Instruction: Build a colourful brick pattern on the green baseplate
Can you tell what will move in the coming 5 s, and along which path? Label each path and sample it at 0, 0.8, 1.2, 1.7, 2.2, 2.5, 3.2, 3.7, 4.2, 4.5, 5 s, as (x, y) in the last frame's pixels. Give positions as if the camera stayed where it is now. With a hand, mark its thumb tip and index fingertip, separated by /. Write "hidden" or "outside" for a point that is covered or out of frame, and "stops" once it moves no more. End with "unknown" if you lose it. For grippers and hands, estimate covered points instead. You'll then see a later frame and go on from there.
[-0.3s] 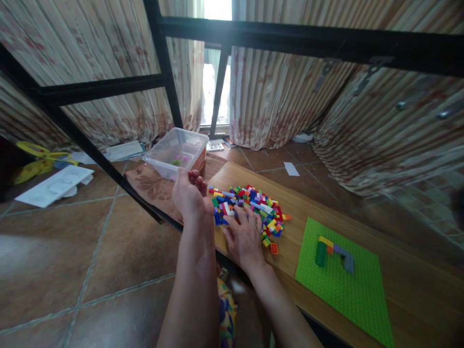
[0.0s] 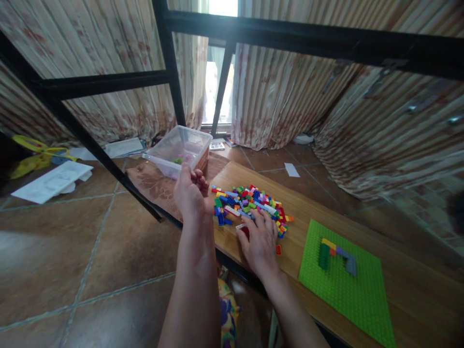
blue brick: hidden hidden hidden hidden hidden hidden (298, 224) (304, 228) (308, 229) (313, 230) (317, 234)
left hand: (189, 160)/(194, 176) (224, 198)/(220, 193) (219, 199)/(220, 197) (224, 202)/(222, 196) unknown
right hand: (240, 229)/(240, 218) (255, 229)/(253, 220) (264, 228)/(260, 221) (270, 228)/(265, 224) (275, 227)/(270, 224) (278, 228)/(273, 223) (293, 229)/(296, 217) (297, 234)/(301, 220) (300, 233)/(305, 220) (307, 236)/(308, 219) (320, 239)/(312, 229)

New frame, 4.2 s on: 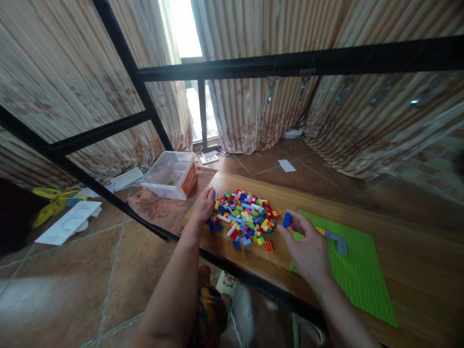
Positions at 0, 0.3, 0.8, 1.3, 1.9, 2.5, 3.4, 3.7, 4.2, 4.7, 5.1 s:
blue brick: (287, 220) (292, 221) (294, 223) (366, 241) (358, 244) (331, 235) (328, 235) (328, 236) (331, 239) stops
right hand: (280, 226)/(284, 212) (287, 226)/(286, 211) (295, 227)/(289, 219) (363, 243)/(359, 234) (357, 250)/(354, 236) (333, 240)/(326, 233) (335, 240)/(326, 234) (334, 240)/(327, 233) (342, 236)/(340, 231) (338, 236)/(336, 234) (336, 236)/(334, 236)

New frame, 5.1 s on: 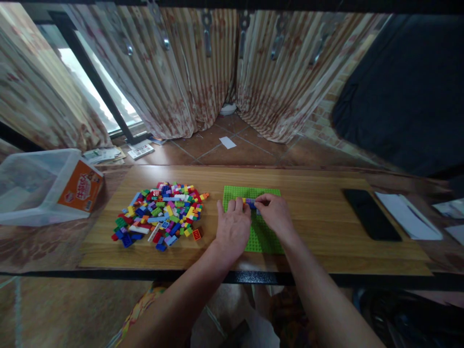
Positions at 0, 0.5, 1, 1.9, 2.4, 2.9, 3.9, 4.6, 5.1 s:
yellow brick: hidden hidden hidden hidden hidden hidden (209, 209) (223, 207) (266, 216)
short dark green brick: hidden hidden hidden hidden hidden hidden (202, 204) (209, 211) hidden
left hand: (247, 218)/(247, 209) (249, 218)/(247, 208) (188, 181)/(193, 195) (133, 199)/(127, 198) (134, 220)/(129, 227) (128, 215)/(125, 211) (209, 210)/(208, 198) (225, 213)/(224, 217) (215, 215)/(215, 220)
right hand: (256, 203)/(254, 204) (257, 201)/(257, 201) (217, 224)/(215, 224) (188, 242)/(185, 246) (189, 242)/(187, 249) (191, 239)/(188, 245) (207, 215)/(208, 213) (222, 210)/(224, 212) (266, 215)/(263, 214)

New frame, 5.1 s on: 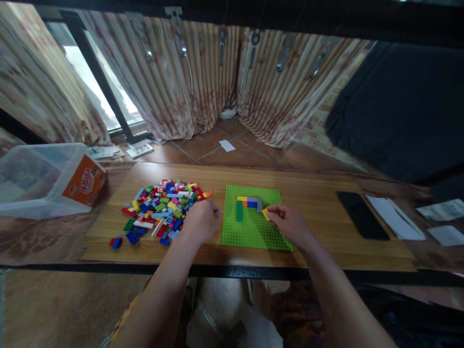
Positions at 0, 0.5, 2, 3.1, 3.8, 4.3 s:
left hand: (217, 211)/(217, 217) (215, 212)/(215, 208) (260, 234)/(256, 217) (258, 235)/(263, 219) (259, 217)/(253, 208) (236, 188)/(243, 199)
right hand: (266, 213)/(263, 212) (261, 215)/(258, 216) (261, 214)/(262, 221) (256, 210)/(262, 222) (266, 201)/(266, 216) (236, 222)/(231, 213)

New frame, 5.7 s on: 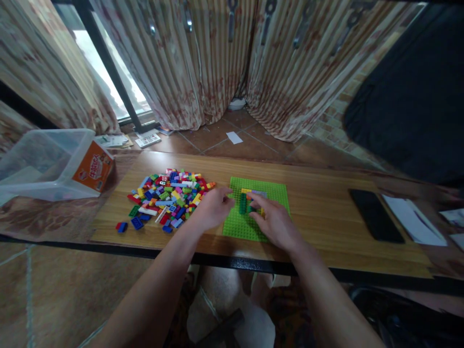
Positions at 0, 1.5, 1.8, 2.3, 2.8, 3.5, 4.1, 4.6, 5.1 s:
short dark green brick: (249, 207) (255, 214) stops
left hand: (233, 201)/(236, 196) (246, 212)/(248, 203) (251, 217)/(254, 210) (252, 215)/(253, 214) (252, 215)/(252, 214) (251, 215)/(252, 215) (252, 212)/(251, 213) (248, 213)/(252, 206) (213, 184)/(217, 184)
right hand: (253, 213)/(245, 194) (260, 217)/(251, 200) (263, 215)/(256, 198) (273, 204)/(270, 203) (269, 205)/(266, 206) (261, 209)/(267, 214) (259, 209)/(266, 214) (264, 203)/(270, 214) (255, 204)/(262, 215)

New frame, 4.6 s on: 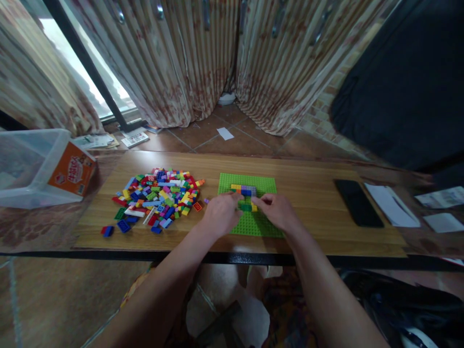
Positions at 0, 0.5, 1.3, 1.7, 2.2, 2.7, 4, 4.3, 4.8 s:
small purple brick: (206, 201) (206, 201) (206, 201) (206, 201) (206, 201) (206, 201) (206, 201) (229, 201) hidden
left hand: (237, 209)/(242, 202) (201, 182)/(205, 182) (167, 196)/(179, 190) (173, 206)/(189, 191) (187, 200)/(189, 192) (173, 196)/(170, 186) (156, 182)/(158, 184) (223, 203)/(228, 202) (237, 208)/(240, 210)
right hand: (253, 198)/(259, 209) (244, 199)/(252, 210) (240, 204)/(248, 214) (238, 200)/(246, 211) (238, 200)/(246, 210) (236, 201)/(244, 211) (266, 181)/(269, 191) (255, 186)/(259, 196) (259, 187)/(261, 198)

